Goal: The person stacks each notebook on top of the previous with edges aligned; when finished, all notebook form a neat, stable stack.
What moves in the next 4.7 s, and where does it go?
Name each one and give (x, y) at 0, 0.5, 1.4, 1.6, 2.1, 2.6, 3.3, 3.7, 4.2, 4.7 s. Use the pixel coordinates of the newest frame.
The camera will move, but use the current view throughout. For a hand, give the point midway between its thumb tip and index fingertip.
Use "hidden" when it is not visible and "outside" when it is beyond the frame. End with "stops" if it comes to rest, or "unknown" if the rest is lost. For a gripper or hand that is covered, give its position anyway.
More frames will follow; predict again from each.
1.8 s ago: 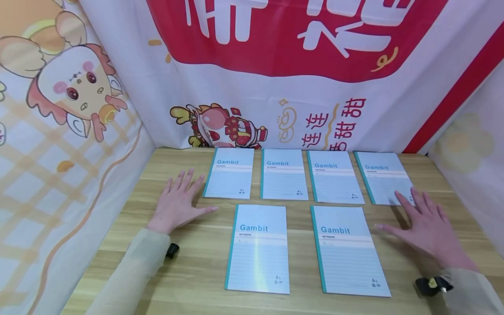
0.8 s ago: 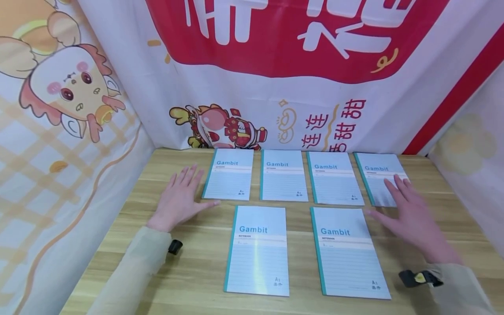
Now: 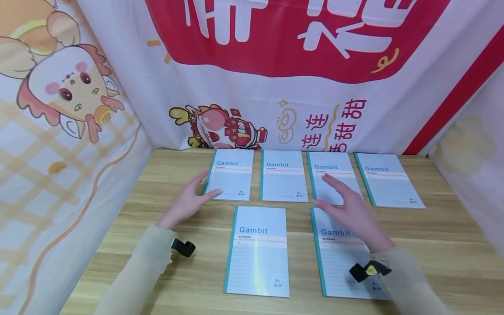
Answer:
light blue Gambit notebook: (230, 174) (230, 174) (230, 175) (230, 175) (230, 174) (230, 173) (231, 168) (242, 170) (254, 172) (264, 171)
left hand: (210, 179) (203, 178) (202, 176) (201, 177) (207, 180) (207, 179) (208, 177) (218, 178) (230, 181) (239, 185)
right hand: (313, 188) (276, 185) (246, 186) (245, 186) unknown

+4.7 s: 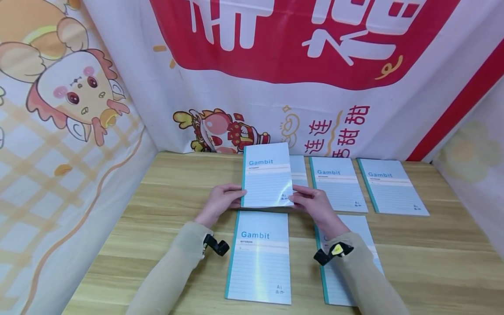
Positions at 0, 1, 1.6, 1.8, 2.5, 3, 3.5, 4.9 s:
light blue Gambit notebook: (267, 175) (287, 176) stops
left hand: (241, 189) (262, 188) (263, 189) (263, 188) (262, 187) (261, 187) (259, 183) (231, 207)
right hand: (287, 190) (306, 192) (305, 191) (305, 191) (305, 193) (304, 193) (307, 187) (294, 212)

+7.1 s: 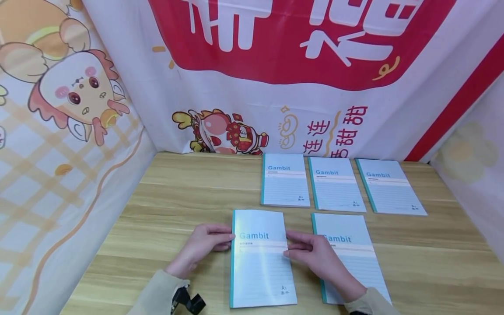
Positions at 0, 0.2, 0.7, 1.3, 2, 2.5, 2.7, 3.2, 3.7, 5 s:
light blue Gambit notebook: (261, 255) (261, 256) (259, 253) (260, 245) (264, 221) (269, 214) (272, 212) (280, 202) (285, 194) (286, 176)
left hand: (230, 233) (231, 235) (234, 235) (234, 224) (234, 207) (240, 200) (243, 199) (251, 211) (255, 214) (260, 190)
right hand: (280, 241) (280, 241) (280, 240) (282, 235) (286, 235) (293, 228) (295, 226) (302, 217) (305, 210) (306, 186)

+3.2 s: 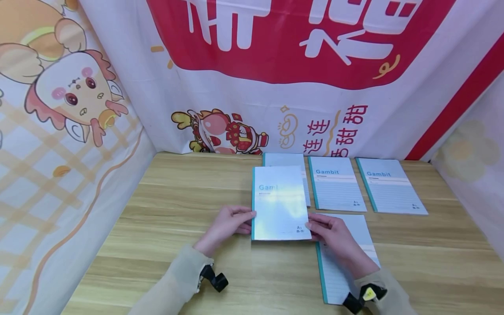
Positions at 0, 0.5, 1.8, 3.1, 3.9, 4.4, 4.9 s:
light blue Gambit notebook: (280, 202) (285, 194) (286, 176) stops
left hand: (251, 212) (255, 214) (260, 190) (259, 192) (259, 193) (259, 193) (254, 188)
right hand: (303, 217) (306, 210) (306, 185) (303, 190) (302, 191) (302, 191) (314, 189)

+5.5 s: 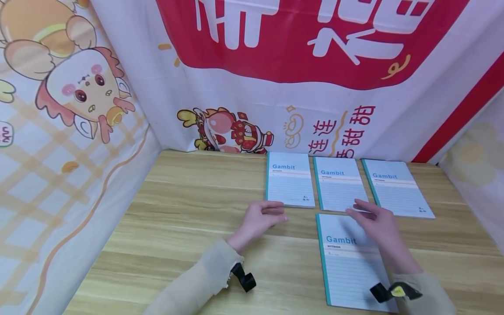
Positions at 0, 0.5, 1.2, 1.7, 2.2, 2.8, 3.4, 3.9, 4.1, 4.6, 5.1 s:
light blue Gambit notebook: (354, 260) (354, 260) (354, 260) (356, 261) (358, 260) (360, 265) (358, 260) (354, 254) (348, 247) (329, 229) (320, 221)
left hand: (281, 210) (300, 229) (315, 249) (316, 249) (320, 246) (330, 255) (329, 253) (324, 245) (318, 240) (303, 224) (291, 218)
right hand: (346, 202) (363, 214) (371, 232) (371, 238) (373, 239) (373, 239) (372, 239) (368, 241) (363, 242) (352, 242) (342, 233)

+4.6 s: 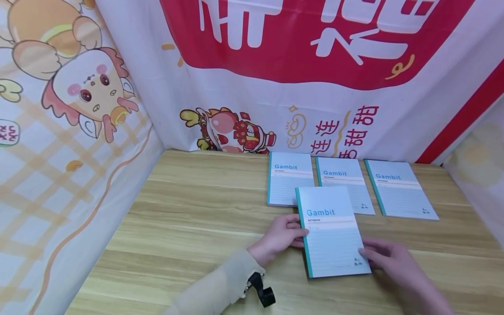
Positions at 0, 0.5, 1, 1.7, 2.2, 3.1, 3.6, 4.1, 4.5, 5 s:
light blue Gambit notebook: (332, 229) (323, 222) (311, 207) (298, 189) (294, 176) stops
left hand: (305, 225) (293, 218) (283, 216) (270, 197) (268, 184) (267, 181) stops
right hand: (355, 243) (345, 234) (331, 219) (319, 200) (312, 188) (310, 184) (309, 185) (310, 186) (310, 186) (321, 187)

